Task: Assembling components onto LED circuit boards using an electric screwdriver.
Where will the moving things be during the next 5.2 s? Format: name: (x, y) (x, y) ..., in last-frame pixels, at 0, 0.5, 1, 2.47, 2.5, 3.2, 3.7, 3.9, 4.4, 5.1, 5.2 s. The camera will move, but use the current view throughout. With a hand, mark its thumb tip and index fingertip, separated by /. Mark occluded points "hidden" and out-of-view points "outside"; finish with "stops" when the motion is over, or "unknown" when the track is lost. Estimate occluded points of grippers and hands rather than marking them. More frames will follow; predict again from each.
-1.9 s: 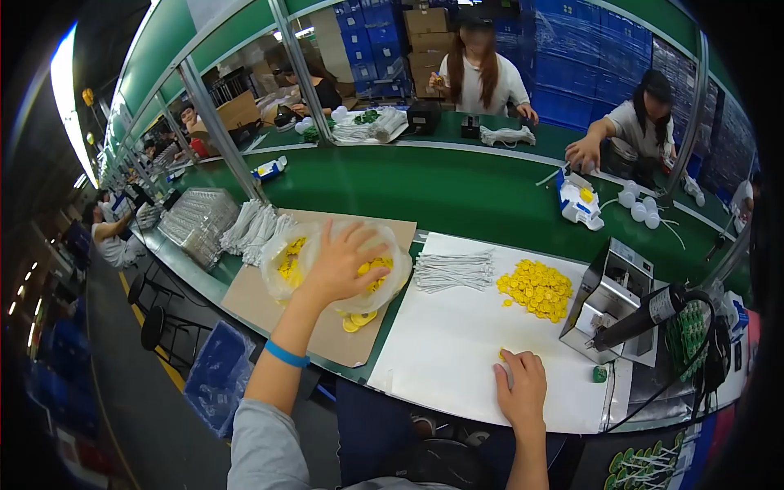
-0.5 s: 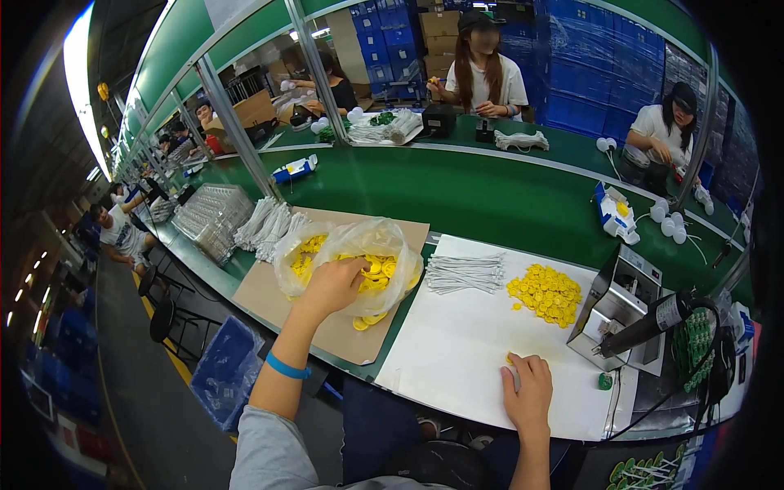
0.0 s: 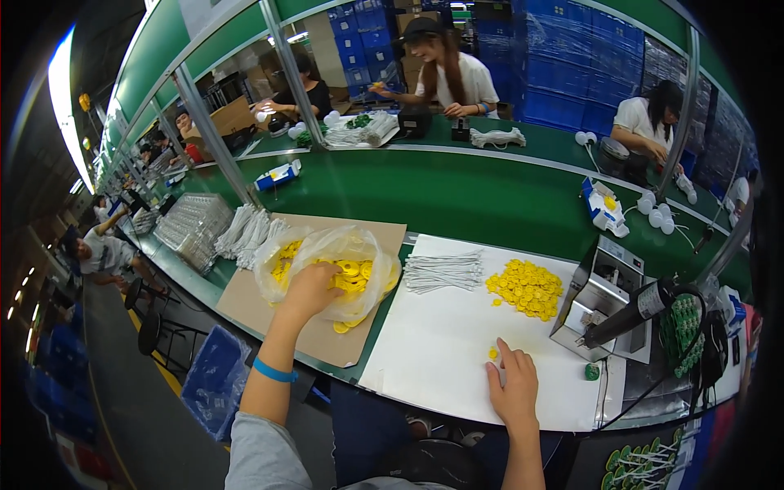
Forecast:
yellow oval plastic cover: hidden (455, 362) (463, 357) (498, 363) (498, 363) (501, 363) (506, 363) (506, 359) stops
small yellow plastic button: (494, 354) (493, 358) (495, 354) (504, 363) (503, 363) (504, 364) (507, 364) (505, 361) (501, 362) hidden hidden
green oval circuit board: (592, 371) (592, 371) (592, 371) (592, 371) (592, 371) (592, 371) (592, 371) (592, 371) (559, 371) (504, 380) (502, 380)
left hand: (338, 292)/(338, 273) (451, 376)/(462, 352) (463, 372)/(464, 332) (496, 376)/(506, 337) (495, 375)/(505, 337) (497, 375)/(507, 338) (499, 373)/(513, 338) (499, 370)/(510, 334) (497, 372)/(505, 335) stops
right hand: (492, 366)/(498, 352) (493, 365)/(502, 349) (494, 358)/(499, 349) (509, 363)/(512, 359) (507, 363)/(510, 360) (508, 366)/(511, 361) (509, 365)/(514, 357) (531, 354)/(534, 349) (546, 367)/(563, 352) (508, 364)/(513, 360) (508, 364)/(512, 360)

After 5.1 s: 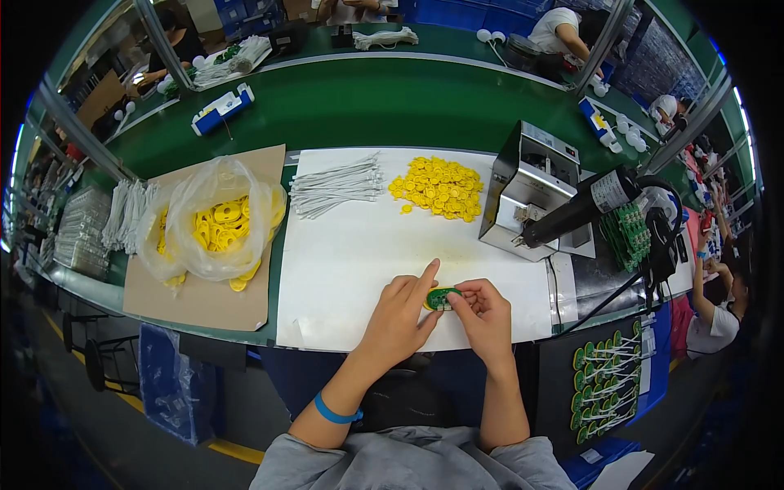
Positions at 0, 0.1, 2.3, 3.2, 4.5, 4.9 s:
yellow oval plastic cover: (441, 293) (440, 293) (450, 293) (461, 301) (481, 294) (483, 301)
green oval circuit board: (442, 299) (441, 299) (449, 302) (458, 310) (474, 304) (477, 310)
left hand: (436, 314)/(436, 262) (437, 314)/(436, 264) (436, 307)/(433, 271) (452, 316)/(455, 286) (469, 308)/(465, 308) (471, 313)/(464, 316)

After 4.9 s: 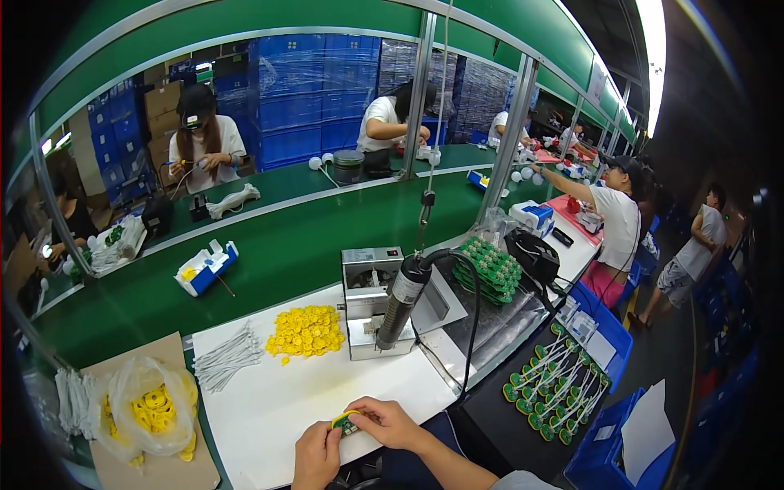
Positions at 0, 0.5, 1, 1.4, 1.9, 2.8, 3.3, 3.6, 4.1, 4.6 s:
yellow oval plastic cover: (344, 418) (336, 431) (342, 460) hidden hidden hidden hidden hidden hidden hidden
green oval circuit board: (347, 424) (338, 438) (342, 468) (342, 476) (327, 478) (343, 487) (338, 471) (346, 451) (348, 425) (348, 417)
left hand: (336, 430)/(335, 433) (338, 449)/(320, 423) (351, 477)/(337, 462) outside/(339, 477) (335, 482)/(325, 475) outside (346, 478)/(338, 470) (350, 459)/(342, 448) (351, 441)/(347, 424) (350, 429)/(346, 415)
right hand: (351, 419)/(346, 411) (345, 432)/(343, 424) (350, 452)/(349, 446) (355, 457)/(351, 447) (363, 458)/(356, 443) (367, 459)/(365, 453) (363, 448)/(361, 440) (364, 440)/(363, 438) (355, 436)/(354, 434) (406, 377)/(409, 365)

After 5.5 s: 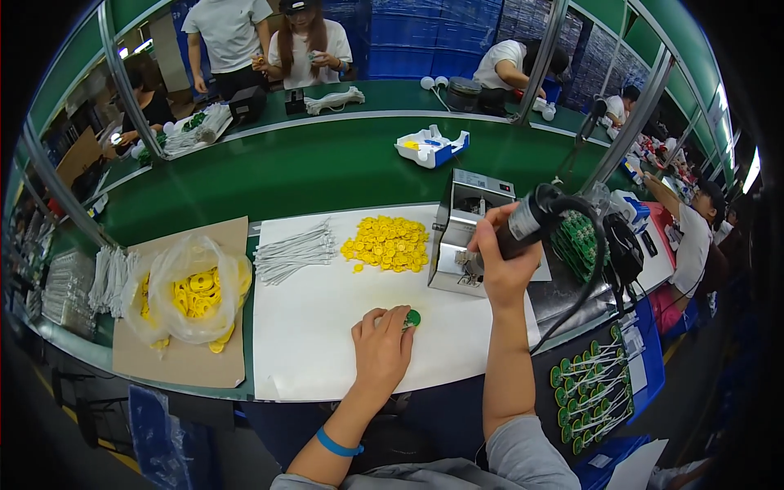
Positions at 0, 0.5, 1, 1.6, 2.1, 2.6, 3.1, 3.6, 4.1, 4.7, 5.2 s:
green oval circuit board: (410, 318) (403, 321) (398, 321) (393, 320) (398, 321) (412, 331) (404, 331) (397, 333) (393, 334) stops
black electric screwdriver: (519, 228) (499, 245) (465, 276) (450, 275) (457, 266) (519, 230) (499, 269) (454, 290) (450, 291) (443, 293) (428, 289)
left hand: (410, 331)/(407, 310) (404, 332)/(396, 303) (399, 331)/(390, 303) (393, 331)/(386, 304) (399, 332)/(392, 307) (413, 342)/(408, 317) (406, 341)/(395, 308) (401, 341)/(388, 307) (399, 342)/(386, 307) (398, 344)/(385, 308) (396, 341)/(379, 302)
right hand: (480, 225)/(498, 212) (459, 247)/(475, 223) (421, 276)/(440, 252) (400, 282)/(418, 264) (415, 270)/(428, 250) (476, 228)/(494, 215) (451, 275)/(469, 240) (404, 297)/(424, 263) (398, 300)/(417, 267) (390, 304)/(408, 275) (375, 304)/(391, 279)

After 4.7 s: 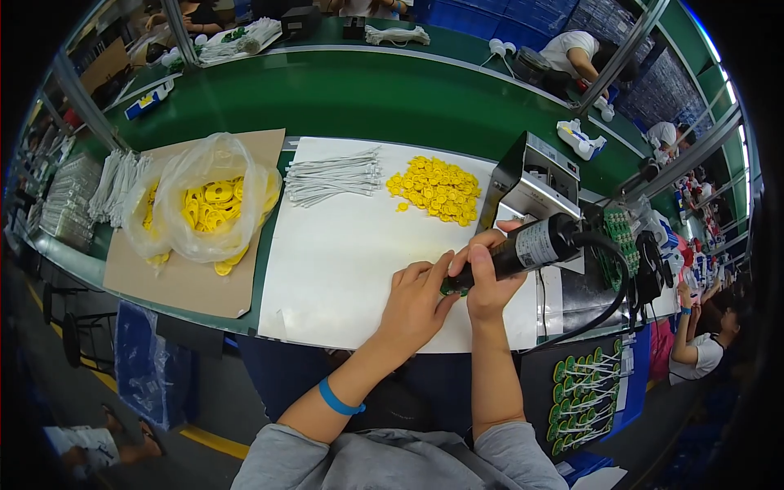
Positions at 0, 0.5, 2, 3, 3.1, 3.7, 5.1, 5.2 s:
yellow oval plastic cover: hidden hidden hidden (362, 304) (364, 299) (383, 297) (428, 306) (441, 317)
green oval circuit board: (450, 288) (447, 285) (393, 345) (368, 311) (370, 306) (388, 300) (430, 314) (441, 326)
black electric screwdriver: (514, 252) (501, 244) (589, 220) stops
short white cable: hidden hidden hidden (423, 293) (420, 295) (405, 300) (451, 323) (462, 330)
left hand: (452, 298)/(450, 254) (449, 295)/(444, 245) (393, 353)/(404, 342) (389, 320)/(368, 284) (388, 313)/(366, 275) (395, 308)/(389, 277) (429, 317)/(441, 296) (440, 323)/(454, 310)
right hand: (471, 249)/(498, 221) (452, 246)/(479, 220) (356, 196)/(366, 187) (438, 289)/(440, 261) (427, 295)/(430, 267) (407, 302)/(413, 291) (442, 325)/(465, 324) (442, 341)/(470, 335)

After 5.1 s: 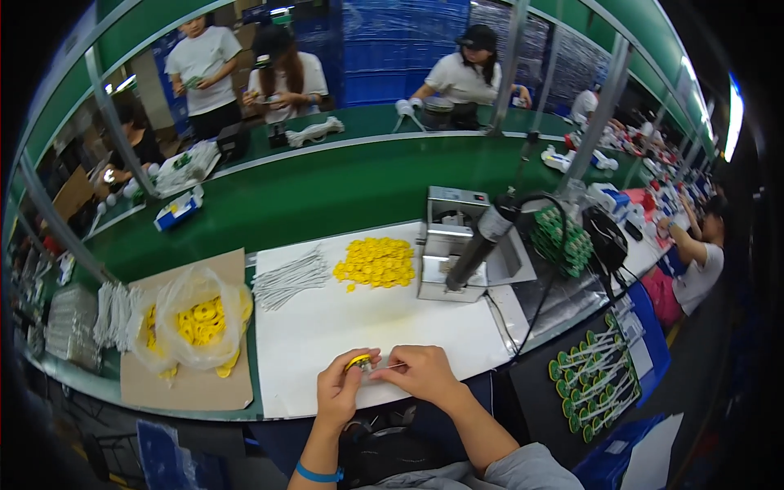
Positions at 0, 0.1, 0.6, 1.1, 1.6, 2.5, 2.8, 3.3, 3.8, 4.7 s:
yellow oval plastic cover: (358, 360) (370, 365) (356, 340) (527, 362) (578, 425) hidden hidden hidden hidden hidden
green oval circuit board: (361, 365) (372, 371) (356, 344) (526, 366) (578, 425) hidden hidden hidden hidden hidden
short white cable: (386, 367) (397, 370) (423, 357) (566, 360) (603, 407) hidden hidden hidden hidden hidden
small yellow plastic button: hidden hidden hidden hidden hidden (342, 288) (346, 314) (357, 367) (365, 350) (373, 331)
yellow oval plastic cover: hidden hidden hidden hidden hidden hidden hidden hidden (190, 322) (340, 353)
left hand: (360, 367)/(366, 351) (369, 369)/(379, 357) (340, 340)/(346, 325) (488, 364)/(489, 335) (485, 364)/(486, 349) (430, 406)/(403, 423) (319, 399)/(308, 421) (186, 333)/(179, 311) (192, 330)/(178, 306) (340, 367)/(325, 334)
right hand: (378, 371)/(398, 366) (383, 382)/(405, 372) (458, 368)/(470, 366) (529, 375)/(535, 365) (580, 428)/(581, 426) (378, 333)/(373, 316) (338, 332)/(336, 317) (382, 363)/(364, 359) (375, 352)/(374, 339) (382, 330)/(382, 328)

